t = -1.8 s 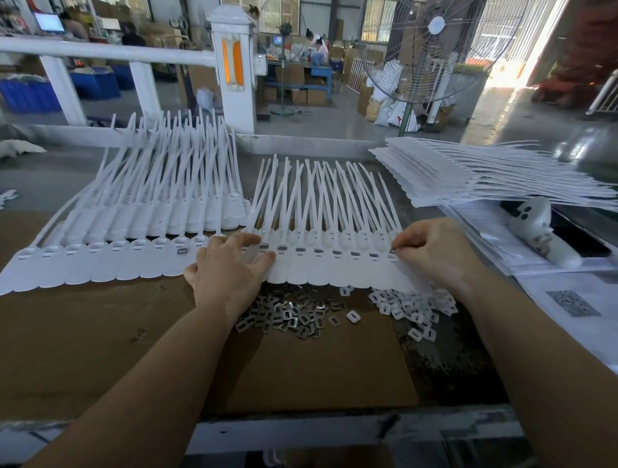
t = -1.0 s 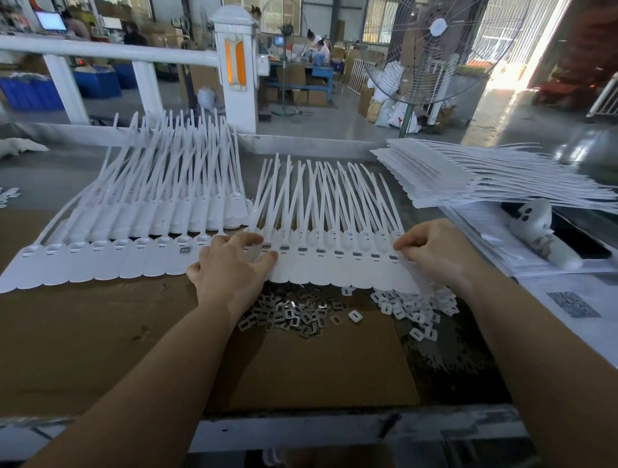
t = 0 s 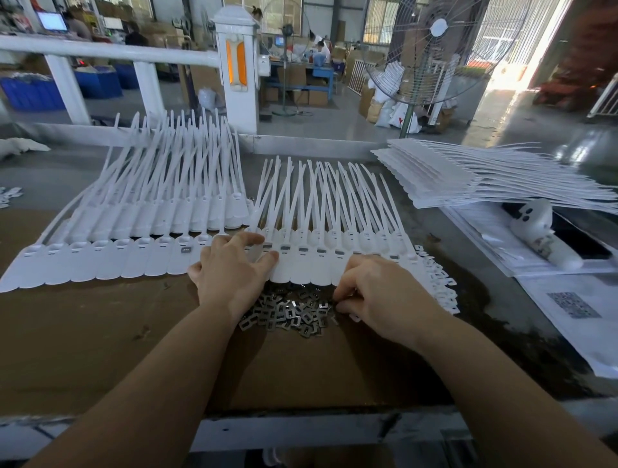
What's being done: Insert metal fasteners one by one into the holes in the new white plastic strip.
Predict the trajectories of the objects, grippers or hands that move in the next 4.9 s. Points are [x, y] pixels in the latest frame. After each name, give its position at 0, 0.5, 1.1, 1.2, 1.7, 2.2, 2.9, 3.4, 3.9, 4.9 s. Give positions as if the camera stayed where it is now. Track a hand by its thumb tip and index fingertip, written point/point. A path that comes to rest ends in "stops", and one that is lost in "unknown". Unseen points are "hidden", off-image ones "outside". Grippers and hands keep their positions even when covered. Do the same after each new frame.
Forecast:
small metal fastener: [334, 304] [334, 304] [335, 304] [335, 304] [350, 278] [359, 270] [414, 251] [418, 249] [414, 255] [415, 256]
right hand: [328, 298]/[323, 290] [329, 296]/[322, 292] [331, 299]/[329, 295] [331, 299]/[332, 296] [348, 276]/[347, 276] [360, 273]/[352, 265] [411, 256]/[413, 251] [422, 248]/[416, 249] [420, 251]/[411, 257] [422, 254]/[414, 252]

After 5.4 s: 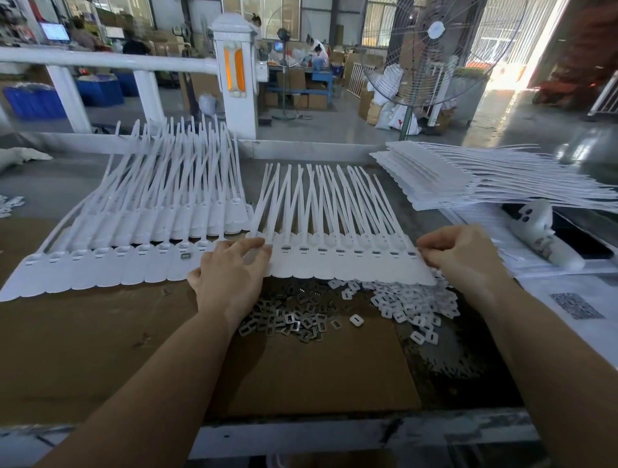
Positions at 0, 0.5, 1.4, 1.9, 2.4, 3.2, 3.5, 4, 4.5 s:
small white plastic cap: [356, 320] [356, 320] [353, 314] [334, 260] hidden hidden [319, 246] [313, 247] [265, 233]
left hand: [265, 241]/[262, 234] [271, 243]/[271, 225] [282, 260]/[283, 240] [277, 247]/[277, 241] [225, 205]/[245, 202] [255, 210]/[264, 209] [316, 244]/[324, 237] [305, 252]/[315, 245] [259, 233]/[265, 229]
right hand: [421, 247]/[414, 244] [428, 240]/[416, 230] [339, 313]/[341, 306] [330, 260]/[322, 253] [273, 287]/[244, 263] [316, 268]/[303, 250] [309, 257]/[311, 242] [316, 259]/[318, 245] [313, 282]/[319, 277]

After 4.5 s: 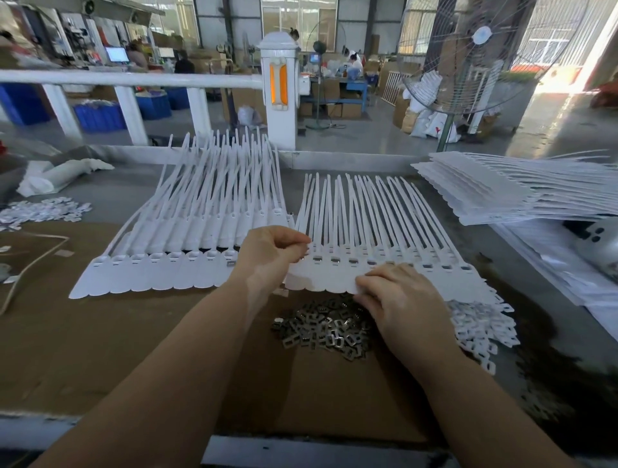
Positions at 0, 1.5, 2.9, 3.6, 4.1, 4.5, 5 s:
small white plastic cap: [308, 244] [298, 258] hidden hidden hidden hidden hidden
small white plastic cap: hidden hidden hidden [385, 308] [383, 306] [382, 276] [361, 265]
left hand: [304, 244]/[311, 240] [301, 253]/[303, 251] [312, 268]/[308, 251] [310, 268]/[300, 238] stops
right hand: [357, 296]/[363, 292] [356, 300]/[364, 297] [403, 280]/[390, 275] [387, 301]/[376, 296] [389, 304]/[380, 300] [384, 270]/[380, 273] [367, 260]/[357, 261]

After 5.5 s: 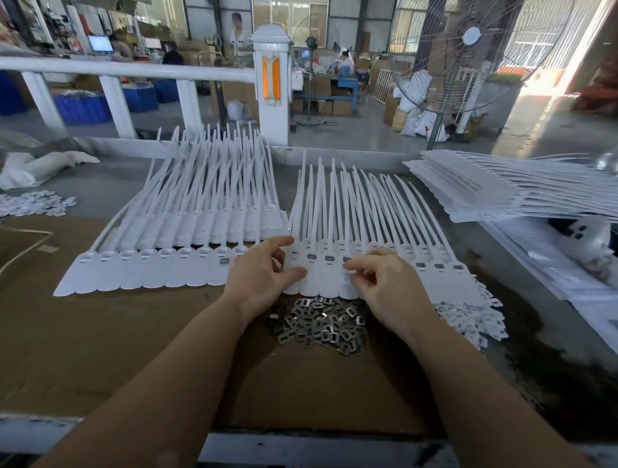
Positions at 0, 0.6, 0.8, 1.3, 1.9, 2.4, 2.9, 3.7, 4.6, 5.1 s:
small white plastic cap: [346, 267] [349, 271] [349, 263] [328, 253] [311, 252] [311, 255] stops
small white plastic cap: hidden hidden hidden hidden hidden hidden hidden [410, 311] [361, 268] [356, 273]
right hand: [352, 268]/[342, 261] [350, 272]/[348, 269] [353, 266]/[342, 255] [331, 252]/[325, 250] [313, 245]/[308, 249] [317, 250]/[308, 246] [314, 263]/[307, 253] [404, 302]/[414, 299] [372, 265]/[359, 265] [356, 270]/[352, 266]

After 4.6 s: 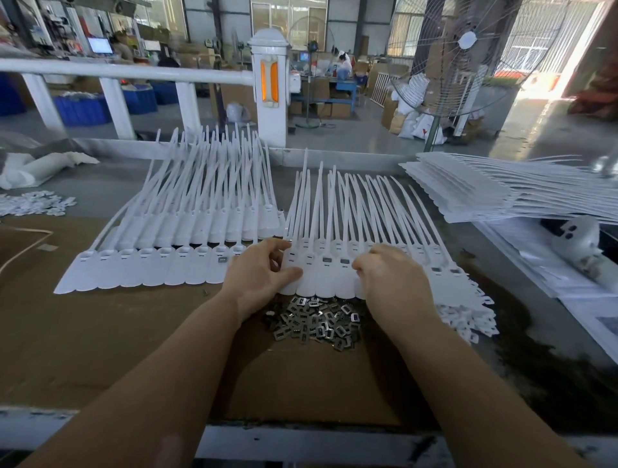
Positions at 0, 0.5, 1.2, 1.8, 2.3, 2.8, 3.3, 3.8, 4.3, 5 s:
small white plastic cap: [356, 267] [351, 272] [337, 251] [327, 255] stops
small white plastic cap: hidden hidden hidden hidden hidden hidden hidden [403, 315] [404, 307] [345, 257]
right hand: [366, 264]/[354, 264] [351, 269]/[348, 265] [342, 250]/[331, 242] [329, 248]/[323, 250] [330, 248]/[322, 249] [337, 259]/[323, 258] [356, 267]/[341, 258] [400, 318]/[398, 311] [406, 300]/[398, 299] [351, 249]/[342, 250]

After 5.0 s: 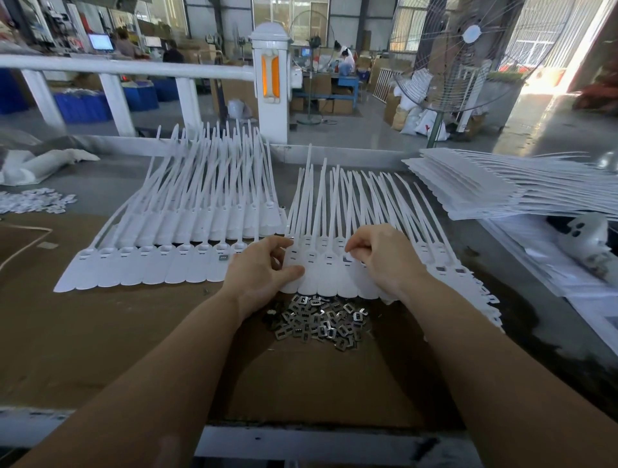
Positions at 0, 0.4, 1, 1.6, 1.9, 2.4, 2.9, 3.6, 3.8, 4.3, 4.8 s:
small white plastic cap: hidden hidden hidden hidden hidden hidden hidden [427, 329] [424, 317] [380, 258] [365, 258]
right hand: [353, 246]/[345, 247] [349, 246]/[341, 248] [350, 246]/[342, 244] [360, 259]/[345, 253] [362, 266]/[345, 260] [367, 264]/[345, 255] [395, 260]/[379, 256] [415, 335]/[417, 329] [418, 320]/[421, 320] [382, 255]/[375, 253] [374, 252]/[366, 252]

